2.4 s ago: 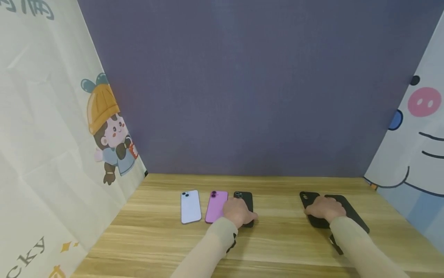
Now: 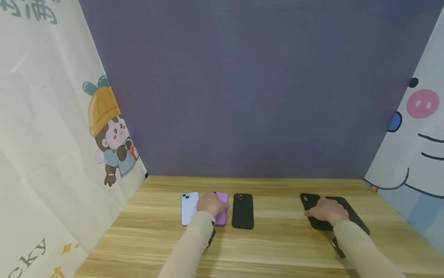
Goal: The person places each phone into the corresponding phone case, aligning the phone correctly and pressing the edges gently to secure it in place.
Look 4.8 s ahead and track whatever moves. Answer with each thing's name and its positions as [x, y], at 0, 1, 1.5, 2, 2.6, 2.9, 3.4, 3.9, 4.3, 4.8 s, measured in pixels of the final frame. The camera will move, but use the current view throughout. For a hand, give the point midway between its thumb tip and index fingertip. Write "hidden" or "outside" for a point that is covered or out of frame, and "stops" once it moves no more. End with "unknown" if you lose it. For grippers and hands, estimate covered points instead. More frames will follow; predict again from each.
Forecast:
pink phone: [219, 209] [220, 207] [221, 207] [224, 205] [232, 204] [235, 204] [238, 206] [241, 206] [244, 205] [247, 204]
black phone case: [316, 212] [315, 212] [313, 211] [304, 210] [293, 209] [289, 206] [283, 204] [276, 203] [271, 203] [267, 201]
left hand: [224, 208] [214, 205] [213, 202] [217, 203] [228, 204] [230, 205] [232, 205] [236, 205] [239, 205] [244, 205]
right hand: [315, 211] [315, 212] [312, 212] [304, 214] [293, 214] [291, 213] [286, 212] [279, 210] [273, 209] [268, 207]

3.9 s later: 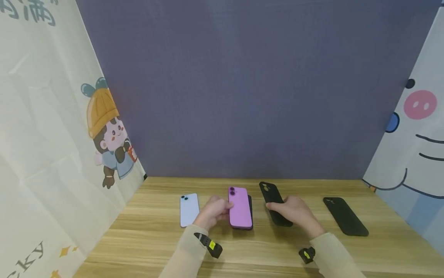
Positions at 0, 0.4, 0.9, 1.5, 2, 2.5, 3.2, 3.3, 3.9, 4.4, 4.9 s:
pink phone: [240, 207] [243, 207] [246, 205] [249, 205] [248, 204] [249, 206] [248, 208] stops
black phone case: [275, 204] [270, 204] [266, 202] [264, 201] [261, 201] stops
left hand: [235, 207] [238, 207] [243, 207] [247, 204] [248, 204] [252, 204] [252, 204] stops
right hand: [278, 211] [272, 210] [267, 208] [264, 208] [262, 209] [262, 209] [259, 208] [260, 207] [267, 204] stops

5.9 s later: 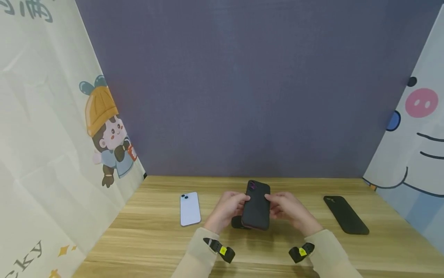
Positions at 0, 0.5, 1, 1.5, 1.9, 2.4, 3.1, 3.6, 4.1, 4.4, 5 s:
pink phone: [256, 205] [258, 209] [254, 210] [253, 208] [258, 194] [260, 183] [257, 184] [259, 185] [261, 189] stops
black phone case: [256, 205] [258, 209] [254, 210] [253, 208] [258, 194] [260, 183] [257, 184] [259, 185] [261, 189] stops
left hand: [253, 201] [254, 205] [253, 205] [252, 201] [249, 194] [249, 194] [244, 193] [247, 196] [245, 191] stops
right hand: [268, 201] [274, 196] [271, 202] [273, 199] [278, 190] [282, 185] [280, 187] [281, 186] [285, 185] [283, 186] [282, 188]

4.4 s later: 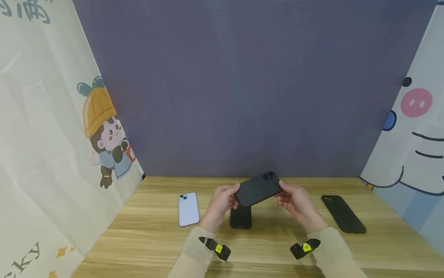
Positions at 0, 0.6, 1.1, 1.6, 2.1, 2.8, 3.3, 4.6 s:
pink phone: [259, 189] [258, 191] [259, 195] [259, 198] [259, 199] [258, 194] [254, 186] [254, 198]
black phone case: [259, 189] [258, 191] [259, 195] [259, 198] [259, 199] [258, 194] [254, 186] [254, 198]
right hand: [281, 186] [279, 188] [279, 186] [277, 187] [277, 188] [276, 188] [267, 195] [266, 197]

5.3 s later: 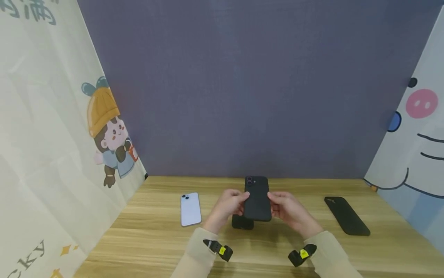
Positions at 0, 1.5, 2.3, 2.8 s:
pink phone: [257, 198] [245, 203] [225, 203] [221, 204]
black phone case: [257, 198] [245, 203] [225, 203] [221, 204]
left hand: [252, 199] [252, 210] [230, 212] [226, 211]
right hand: [268, 199] [259, 205] [284, 206] [298, 204]

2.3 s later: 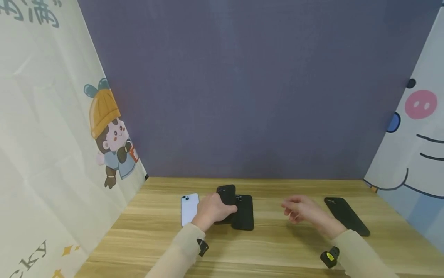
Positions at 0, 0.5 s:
right hand: [284, 206] [298, 205]

